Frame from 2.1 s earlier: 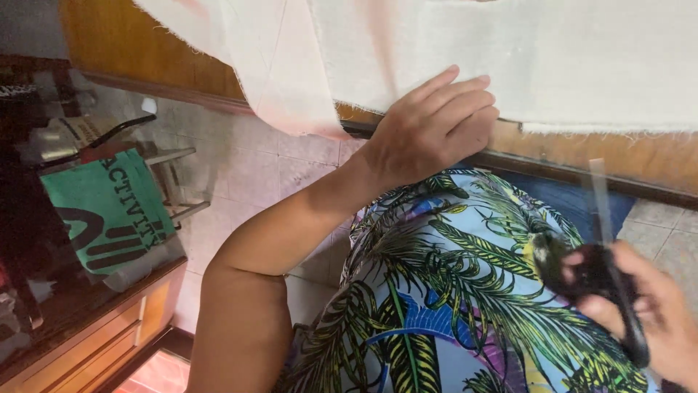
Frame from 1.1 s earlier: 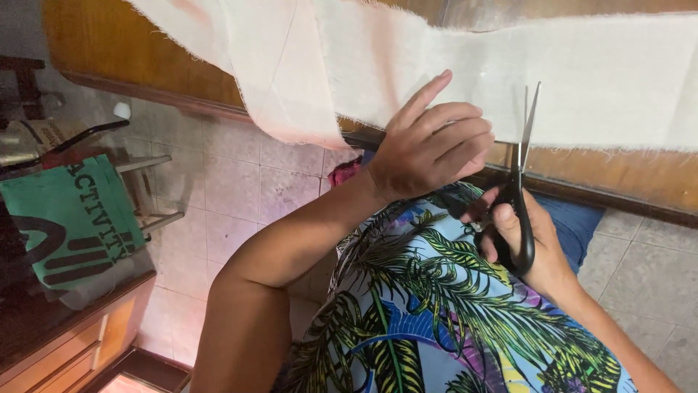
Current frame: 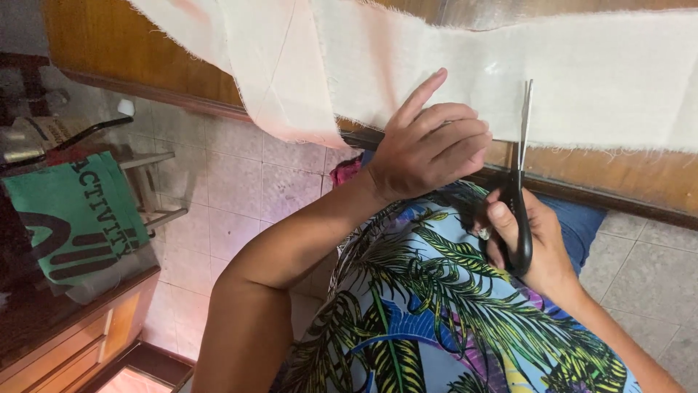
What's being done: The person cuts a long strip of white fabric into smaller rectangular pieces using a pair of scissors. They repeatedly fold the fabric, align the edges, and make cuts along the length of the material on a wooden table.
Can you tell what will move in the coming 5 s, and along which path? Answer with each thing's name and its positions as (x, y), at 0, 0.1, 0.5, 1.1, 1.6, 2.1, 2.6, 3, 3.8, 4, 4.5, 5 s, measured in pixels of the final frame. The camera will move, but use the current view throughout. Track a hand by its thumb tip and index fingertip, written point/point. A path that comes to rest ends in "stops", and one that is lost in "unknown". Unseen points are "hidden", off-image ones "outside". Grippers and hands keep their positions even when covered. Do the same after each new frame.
black-handled scissors: (516, 196) (516, 196) (524, 193) (529, 186) (532, 176) (533, 173) (537, 163) (537, 164) (536, 147) (535, 143) (536, 133) (539, 124)
long white fabric strip: (414, 74) (414, 74) (417, 74) (418, 68) (413, 68) (411, 98) (412, 94) (412, 95) (404, 97) (403, 96) (404, 99) (257, 15)
left hand: (486, 140)/(483, 139) (486, 140)/(482, 140) (494, 142)/(483, 145) (501, 143)/(490, 143) (502, 149)/(492, 144) (535, 63)/(573, 22) (522, 91)/(574, 37) (520, 88)/(576, 32) (521, 92)/(577, 4) (518, 95)/outside (513, 99)/outside (451, 119)/(501, 32)
right hand: (493, 204)/(488, 208) (491, 205)/(488, 211) (501, 203)/(492, 206) (502, 198)/(495, 207) (506, 183)/(498, 202) (507, 192)/(496, 193) (511, 180)/(499, 182) (505, 180)/(496, 184) (506, 165)/(497, 194) (512, 160)/(495, 191) (511, 149)/(479, 159) (522, 150)/(498, 151)

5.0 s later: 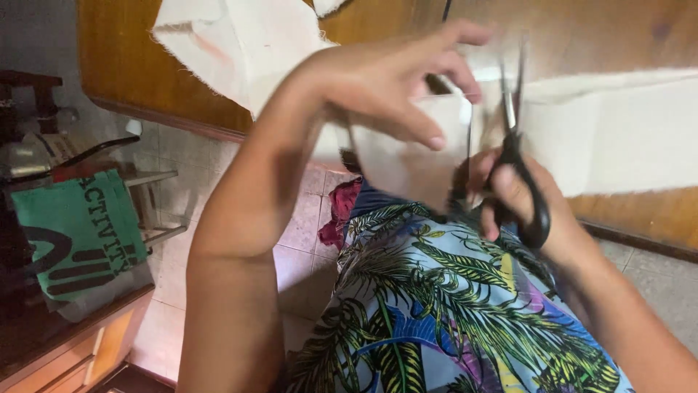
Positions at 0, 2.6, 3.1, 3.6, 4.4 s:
black-handled scissors: (513, 153) hidden (497, 148) (486, 221) hidden
long white fabric strip: (278, 60) (275, 100) (266, 107) (237, 116) (253, 114)
left hand: (438, 147)/(478, 78) (404, 61)/(409, 50) (399, 100)/(399, 71) (344, 125)/(351, 115) (368, 104)/(363, 88)

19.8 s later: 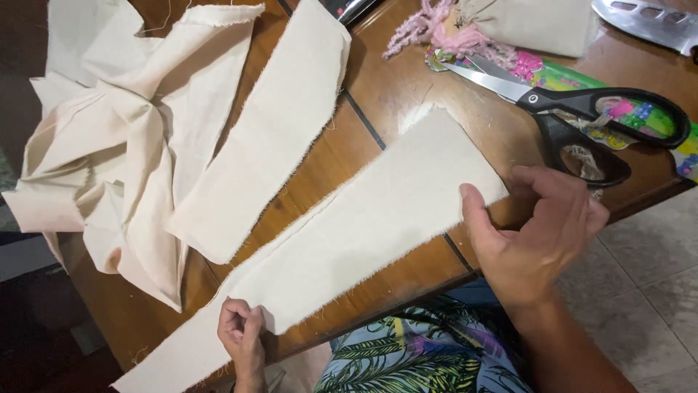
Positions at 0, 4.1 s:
long white fabric strip: (333, 246) (202, 350)
left hand: (256, 308)/(248, 320) (254, 342)/(250, 349)

